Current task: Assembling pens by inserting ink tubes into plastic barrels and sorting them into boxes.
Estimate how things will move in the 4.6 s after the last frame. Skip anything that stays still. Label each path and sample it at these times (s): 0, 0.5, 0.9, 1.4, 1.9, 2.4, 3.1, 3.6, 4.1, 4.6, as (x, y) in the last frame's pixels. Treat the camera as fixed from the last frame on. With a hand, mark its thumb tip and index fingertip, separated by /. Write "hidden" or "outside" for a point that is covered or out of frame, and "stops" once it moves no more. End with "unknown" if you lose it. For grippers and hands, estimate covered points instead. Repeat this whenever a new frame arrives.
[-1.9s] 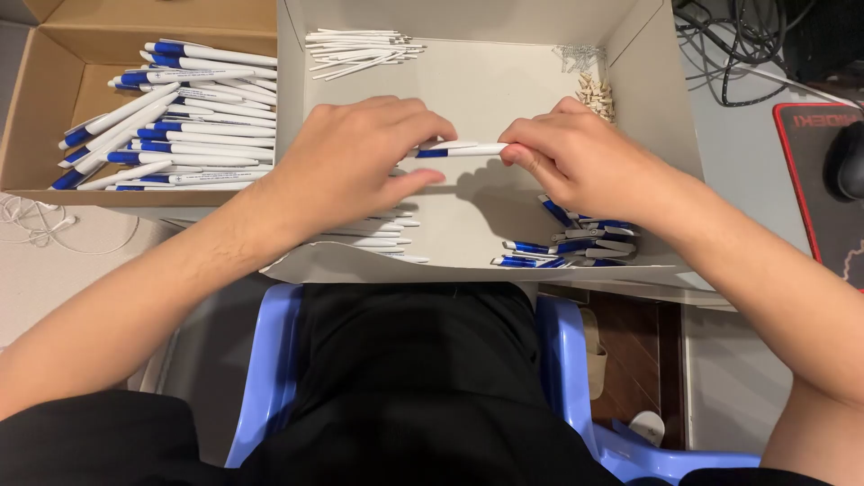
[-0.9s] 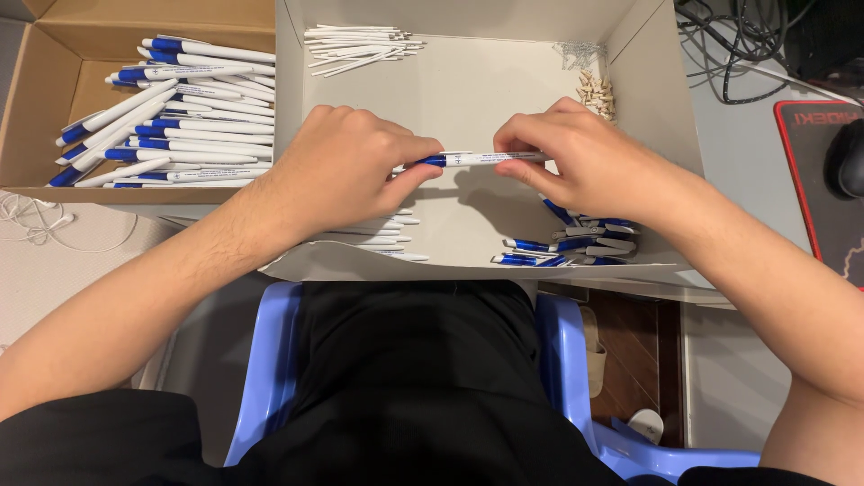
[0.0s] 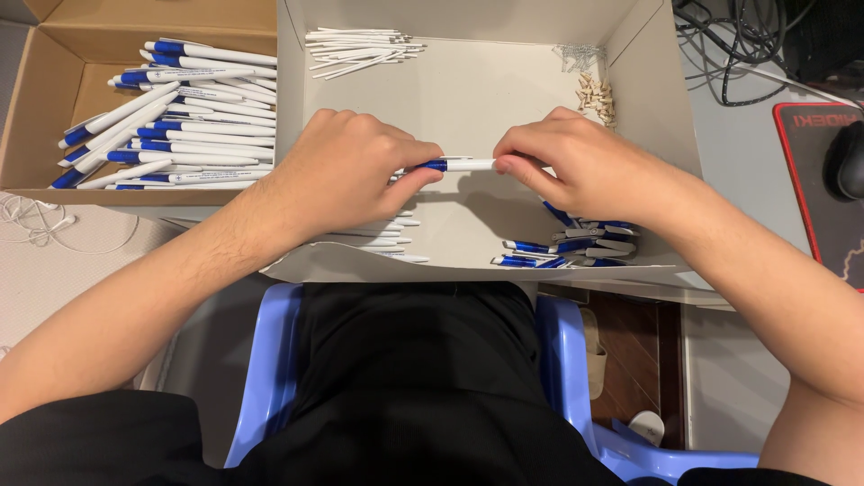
left hand: (434, 170)/(407, 181) (432, 170)/(408, 182) (433, 170)/(409, 180) (433, 171)/(409, 182) (434, 173)/(410, 183) (434, 175)/(410, 185) (435, 175)/(409, 187) (433, 176)/(440, 165) (427, 162)/(418, 181) (431, 141)/(398, 192)
right hand: (500, 166)/(503, 172) (500, 166)/(507, 177) (499, 169)/(501, 170) (499, 168)/(499, 171) (500, 170)/(501, 176) (500, 174)/(501, 177) (500, 185)/(507, 171) (508, 178)/(510, 168) (509, 178)/(509, 169) (509, 171)/(507, 161)

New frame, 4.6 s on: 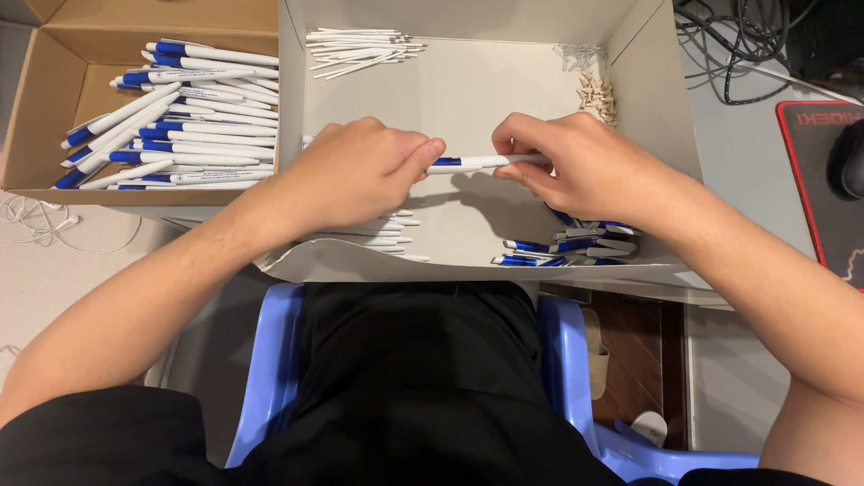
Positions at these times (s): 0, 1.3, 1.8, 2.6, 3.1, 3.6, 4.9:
white pen barrel: (505, 161) (521, 128) (546, 100) (589, 57) (578, 70) (538, 105) (529, 148)
blue pen cap with white clip: (444, 162) (416, 120) (421, 141) hidden hidden hidden hidden
small beige pen plunger: hidden (475, 124) (516, 88) (560, 41) (544, 53) (501, 99) hidden
left hand: (431, 140)/(398, 191) (406, 132)/(404, 117) (411, 152)/(412, 133) (582, 188)/(571, 186) (594, 201)/(577, 191) (486, 136)/(488, 87) (469, 175)/(474, 183)
right hand: (509, 170)/(508, 160) (519, 142)/(505, 124) (516, 115)/(558, 121) (566, 54)/(602, 98) (549, 66)/(601, 102) (520, 108)/(549, 136) (521, 157)/(528, 143)

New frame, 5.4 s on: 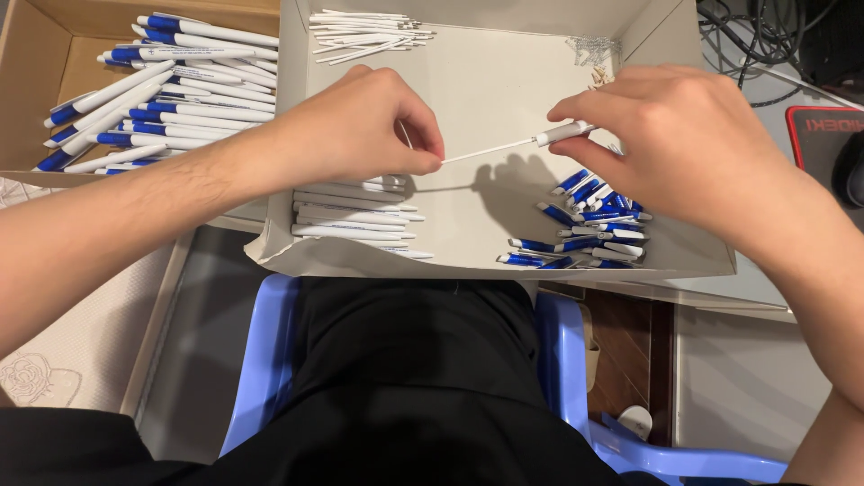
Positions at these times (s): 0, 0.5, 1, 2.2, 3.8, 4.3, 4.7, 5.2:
white pen barrel: (570, 130) (590, 114) (465, 156) hidden hidden hidden hidden hidden
thin white ink tube: (487, 151) (465, 131) (452, 52) (451, 44) (423, 82) hidden hidden hidden
left hand: (431, 158)/(432, 176) (396, 142)/(398, 159) (380, 85)/(386, 94) (376, 76)/(382, 83) (359, 88)/(371, 110) (349, 71)/(362, 68) (349, 69)/(371, 68) (428, 69)/(439, 53)
right hand: (562, 142)/(562, 117) (575, 138)/(587, 105) (478, 169)/(449, 154) outside/(525, 37) (462, 82)/(464, 90) (420, 18)/(445, 39) unknown

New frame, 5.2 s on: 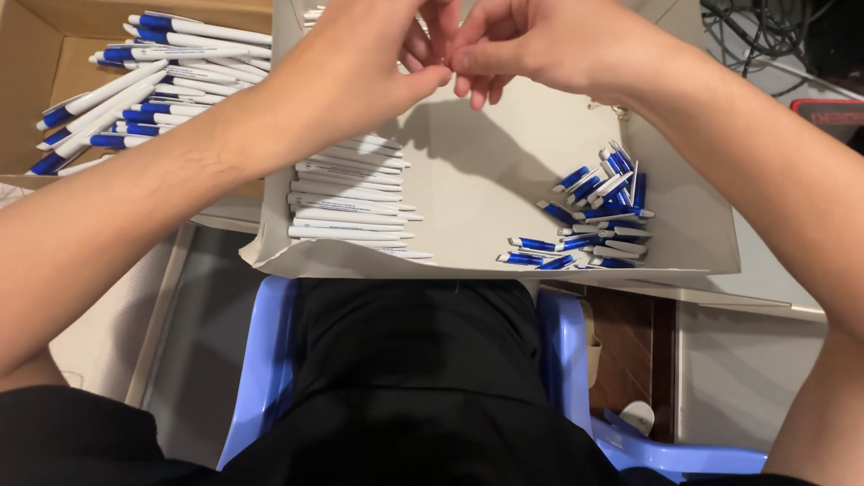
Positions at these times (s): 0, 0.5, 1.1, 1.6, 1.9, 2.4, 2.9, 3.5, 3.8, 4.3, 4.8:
thin white ink tube: hidden (391, 68) (375, 54) stops
white pen barrel: (188, 53) (188, 53) (188, 53) (188, 53) (195, 48) (189, 24) (333, 73) (510, 134) stops
blue pen cap with white clip: (116, 55) (116, 55) (116, 55) (116, 55) hidden hidden hidden (449, 136) (449, 137) (449, 139) (460, 145)
left hand: (435, 67)/(446, 50) (342, 73)/(361, 96) (335, 47)/(371, 50) (173, 34)/(166, 24) (177, 57)/(163, 50) (175, 42)/(159, 33) unknown
right hand: (453, 60)/(454, 80) (623, 78)/(613, 95) (614, 92)/(612, 107) (591, 77)/(616, 90) (580, 98)/(618, 110) (574, 120)/(604, 129) (563, 101)/(554, 96) (523, 140)/(510, 141) (514, 152)/(505, 143) (526, 139)/(531, 167) (524, 136)/(528, 159)

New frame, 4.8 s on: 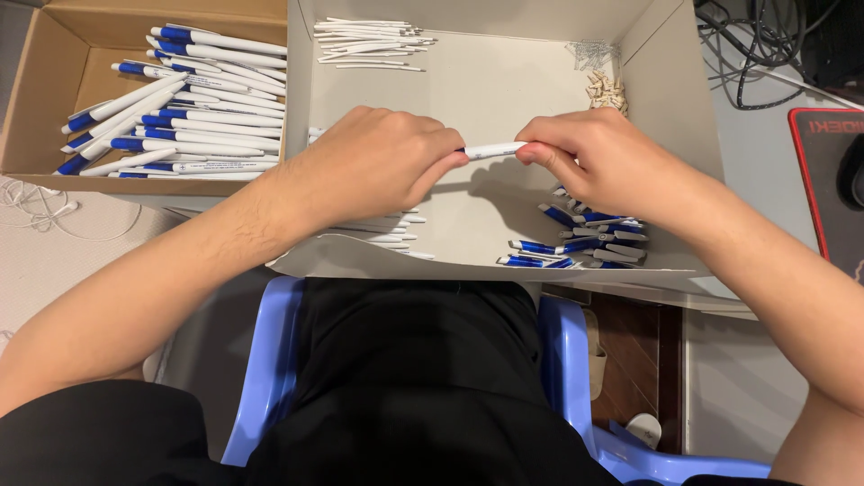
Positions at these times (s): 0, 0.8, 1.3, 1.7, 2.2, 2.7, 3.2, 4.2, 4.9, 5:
white pen barrel: (508, 149) (511, 153) (515, 163) (504, 168) (504, 170) (503, 167) (503, 166) (509, 167) (512, 153) (501, 155)
left hand: (456, 154)/(442, 168) (455, 159)/(449, 152) (447, 176)/(446, 165) (449, 175)/(448, 167) (450, 175)/(444, 171) (448, 175)/(447, 167) (449, 173)/(449, 167) (448, 172)/(444, 167) (444, 152)/(437, 164) (446, 154)/(430, 170)
right hand: (523, 144)/(527, 167) (521, 163)/(514, 157) (519, 169)/(517, 169) (515, 162)/(525, 182) (514, 166)/(518, 183) (515, 166)/(521, 185) (516, 165)/(521, 180) (516, 169)/(509, 171) (513, 161)/(504, 153) (510, 154)/(499, 158)

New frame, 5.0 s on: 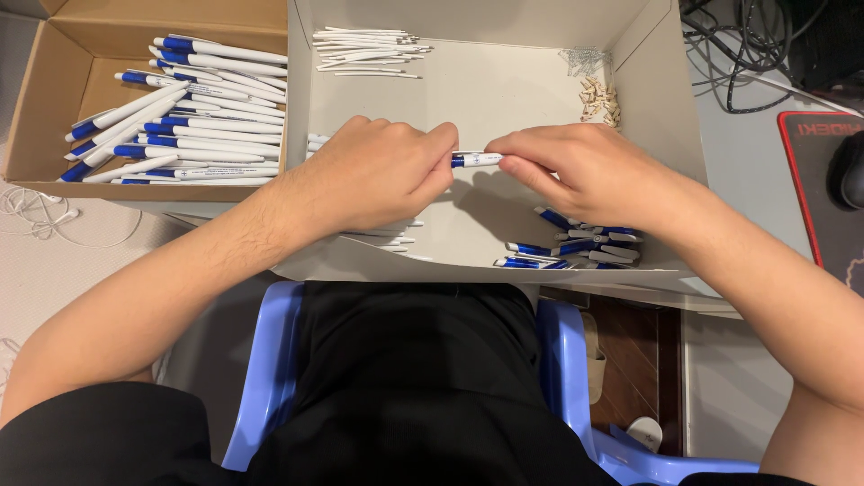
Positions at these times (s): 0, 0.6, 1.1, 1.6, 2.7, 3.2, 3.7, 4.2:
white pen barrel: (497, 159) (520, 153) (516, 149) (518, 145) (496, 132) (471, 132) (437, 149) (337, 188)
blue pen cap with white clip: (456, 161) (448, 150) (428, 140) (399, 147) (332, 126) (359, 128) (282, 83) (273, 59)
thin white ink tube: hidden hidden (465, 157) (461, 152) (441, 87) (466, 90) (383, 52) (347, 43)
left hand: (444, 159)/(428, 174) (453, 160)/(433, 158) (467, 164)/(459, 165) (429, 161)/(427, 168) (382, 128)/(377, 142) (418, 142)/(413, 159) (339, 88)/(334, 98) (323, 67)/(316, 82)
right hand: (505, 158)/(495, 162) (520, 161)/(508, 155) (515, 162)/(505, 150) (526, 151)/(519, 144) (487, 147)/(483, 139) (461, 146)/(457, 138) (440, 161)/(425, 154) (355, 201)/(342, 192)

